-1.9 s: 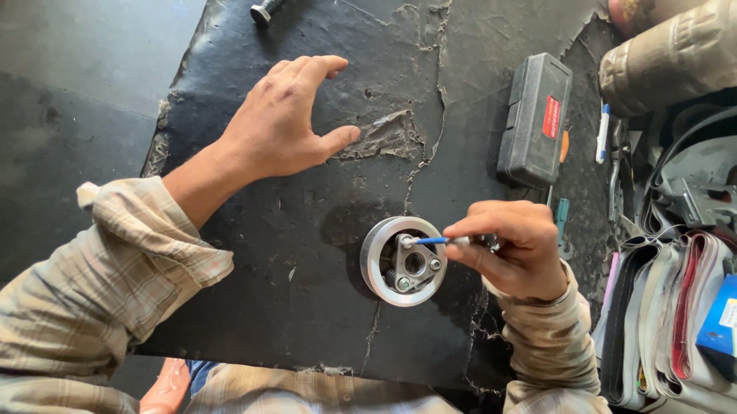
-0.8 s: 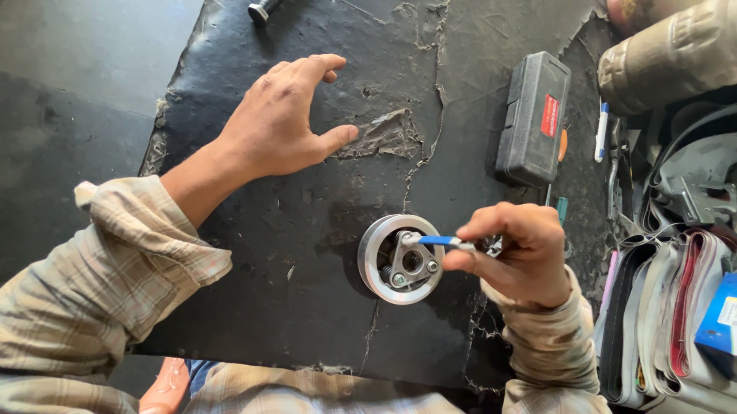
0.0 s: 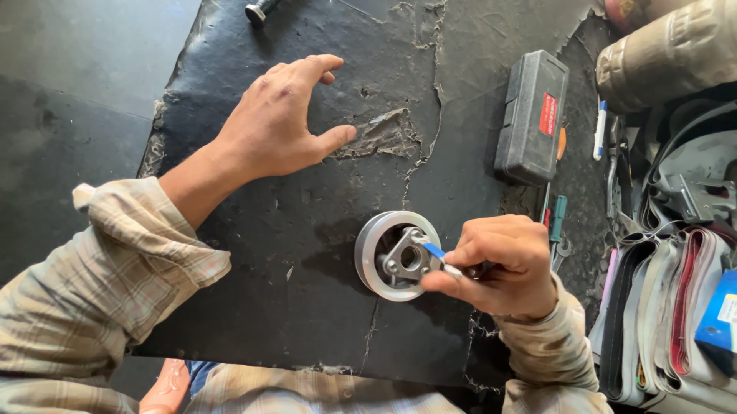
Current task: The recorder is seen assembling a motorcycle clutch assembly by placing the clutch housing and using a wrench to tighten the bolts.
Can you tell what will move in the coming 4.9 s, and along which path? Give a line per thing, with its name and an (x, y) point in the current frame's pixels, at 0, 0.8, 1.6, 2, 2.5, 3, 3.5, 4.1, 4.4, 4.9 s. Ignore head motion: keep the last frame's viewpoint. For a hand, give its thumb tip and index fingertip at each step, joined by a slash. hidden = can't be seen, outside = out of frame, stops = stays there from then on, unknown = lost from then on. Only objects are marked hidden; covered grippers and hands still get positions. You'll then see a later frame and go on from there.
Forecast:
round silver clutch assembly: (398, 255) (392, 254) (392, 254) (392, 254) (392, 254) (392, 254) (392, 254) (388, 252) (396, 255) (431, 258)
blue-handled wrench: (439, 255) (460, 242) (442, 248) (443, 250) (444, 248) (435, 255) (418, 237) (444, 235) (460, 236) (476, 252)
left hand: (347, 135)/(336, 58) (356, 180)/(364, 101) (355, 177)/(360, 97) (356, 178)/(359, 98) (355, 178)/(360, 98) (354, 177)/(359, 98) (351, 177)/(357, 102) (345, 297)/(395, 200) (362, 302)/(402, 208) (405, 316)/(433, 211)
right hand: (426, 281)/(452, 262) (466, 265)/(470, 240) (463, 266)/(449, 244) (465, 263)/(452, 241) (470, 265)/(453, 239) (449, 277)/(443, 248) (408, 240)/(410, 219) (445, 240)/(457, 226) (465, 240)/(475, 227) (474, 262)/(486, 249)

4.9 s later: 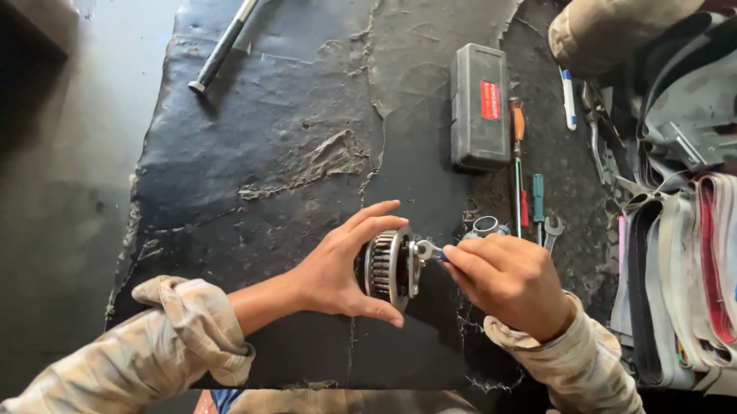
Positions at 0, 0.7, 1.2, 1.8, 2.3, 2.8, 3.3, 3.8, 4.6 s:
round silver clutch assembly: (389, 269) (408, 250) (408, 255) (409, 254) (414, 257) stops
blue-handled wrench: (444, 255) (440, 255) (446, 256) (433, 257) (449, 269) (433, 262) (431, 262) (431, 270) (442, 272)
left hand: (394, 328)/(403, 224) (404, 306)/(399, 210) (402, 314)/(407, 228) (405, 313)/(411, 225) (403, 319)/(419, 227) (397, 309)/(414, 227) (396, 312)/(414, 229) stops
right hand: (448, 265)/(451, 250) (451, 269)/(446, 251) (463, 265)/(455, 244) (437, 270)/(437, 246) (441, 280)/(436, 259) (445, 265)/(439, 242) (433, 275)/(432, 247) (449, 286)/(439, 262) (427, 281)/(431, 257)

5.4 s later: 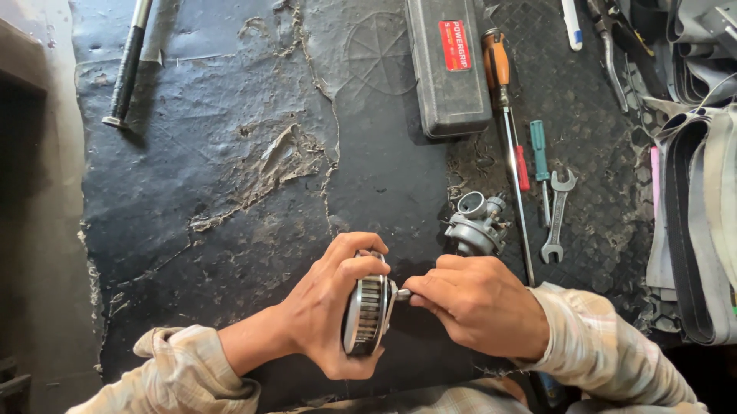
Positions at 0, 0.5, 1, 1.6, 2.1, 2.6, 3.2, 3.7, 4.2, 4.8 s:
round silver clutch assembly: (368, 307) (360, 305) (319, 262) (313, 264) (319, 256) (317, 260) (326, 271) stops
blue-handled wrench: (410, 296) (403, 285) (407, 289) (324, 248) (327, 237) (326, 240) (348, 266) (350, 248) (356, 263) (353, 263)
left hand: (375, 347)/(381, 262) (366, 340)/(378, 256) (290, 254)/(337, 209) (271, 228)/(331, 217) (295, 219)/(353, 237) (286, 211)/(351, 244) (322, 239)/(346, 235) (311, 227)/(342, 230) (327, 239)/(342, 232) (328, 248)/(343, 228)
right hand: (416, 306)/(410, 287) (408, 278)/(396, 303) (403, 299)/(400, 282) (365, 244)/(322, 241) (355, 236)/(324, 226) (341, 243)/(323, 225) (374, 279)/(350, 266) (362, 259)/(348, 236) (368, 278)/(361, 257) (360, 273)/(355, 260)

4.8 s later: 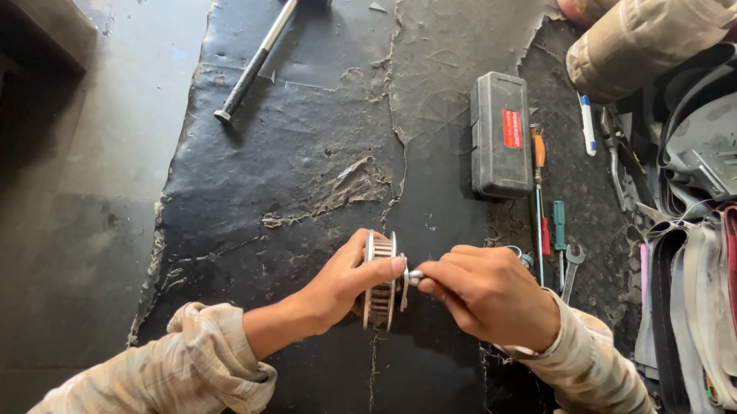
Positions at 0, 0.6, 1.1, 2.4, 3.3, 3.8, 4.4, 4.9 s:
round silver clutch assembly: (382, 282) (381, 280) (375, 282) (386, 279) (365, 251) (375, 266) (368, 257) (370, 257)
blue-handled wrench: (420, 277) (418, 281) (413, 287) (415, 307) (403, 270) (407, 291) (410, 276) (405, 280)
left hand: (398, 262)/(394, 253) (396, 265)/(388, 249) (393, 262)/(391, 249) (403, 303)/(392, 240) (356, 208)/(392, 240) (386, 246)/(387, 236) (369, 228)/(382, 233) (380, 239)/(378, 230)
right hand: (424, 287)/(424, 274) (423, 290)/(424, 276) (419, 295)/(416, 271) (416, 301)/(425, 318) (429, 273)/(406, 252) (415, 303)/(413, 286) (412, 283)/(415, 271) (408, 293)/(405, 273)

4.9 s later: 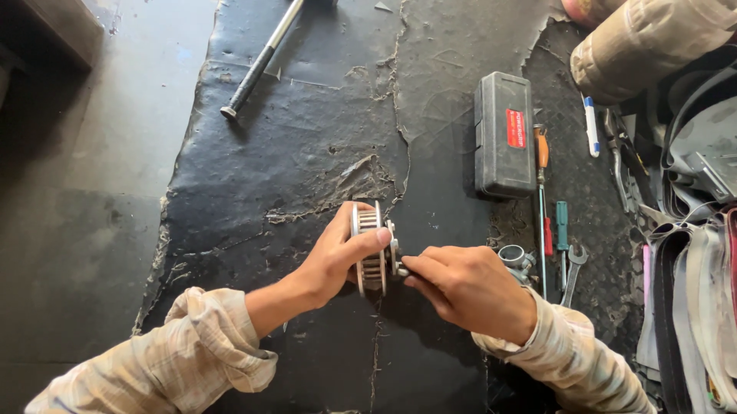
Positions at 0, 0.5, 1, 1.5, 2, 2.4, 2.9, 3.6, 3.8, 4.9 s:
round silver clutch assembly: (372, 250) (371, 265) (365, 251) (344, 218) (383, 276) (317, 205) (344, 244) (361, 297) (370, 305) (349, 250)
blue-handled wrench: (407, 273) (410, 291) (404, 274) (400, 260) (428, 263) (380, 246) (427, 325) (444, 279) (441, 279) (390, 250)
left hand: (382, 232)/(381, 223) (377, 241)/(393, 244) (360, 208)/(399, 240) (343, 207)/(340, 174) (402, 292)/(402, 240) (280, 187)/(332, 166) (324, 243)/(358, 189) (349, 240)/(413, 290) (374, 259)/(413, 310) (335, 258)/(364, 201)
right hand: (409, 285)/(407, 266) (412, 306)/(424, 289) (407, 283)/(407, 266) (403, 296)/(397, 267) (439, 220)/(438, 225) (395, 261)/(393, 270) (414, 356)/(407, 354) (449, 286)/(443, 269) (443, 287)/(444, 262) (399, 299)/(399, 249)

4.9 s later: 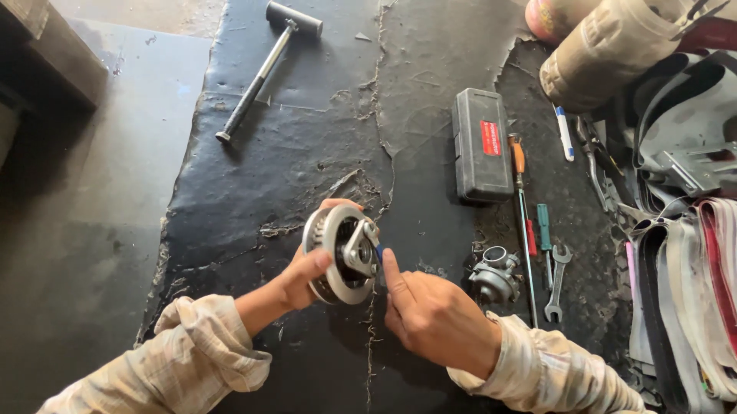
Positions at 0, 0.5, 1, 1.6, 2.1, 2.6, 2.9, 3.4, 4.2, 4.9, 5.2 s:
round silver clutch assembly: (341, 254) (372, 294) (337, 269) (347, 281) (351, 288) (347, 282) (334, 247) (361, 257) (353, 287) (362, 305) (344, 263)
blue-handled wrench: (380, 253) (423, 262) (397, 230) (411, 254) (427, 242) (415, 246) (388, 236) (401, 267) (442, 252) (427, 276) (407, 246)
left hand: (327, 260)/(354, 209) (368, 341)/(393, 253) (308, 287)/(362, 214) (323, 295)/(376, 227) (329, 248)/(403, 265) (323, 251)/(395, 255) (305, 231)/(361, 208) (379, 298)/(359, 206) (331, 263)/(397, 258) (359, 247)/(405, 309) (315, 212)/(386, 243)
right hand: (392, 300)/(388, 250) (448, 241)/(434, 251) (397, 245)/(400, 242) (422, 222)/(410, 224) (450, 211)/(438, 217) (433, 223)/(426, 233) (401, 246)/(393, 243) (409, 311)/(406, 294) (460, 243)/(454, 243) (435, 270)/(432, 255) (412, 252)/(403, 239)

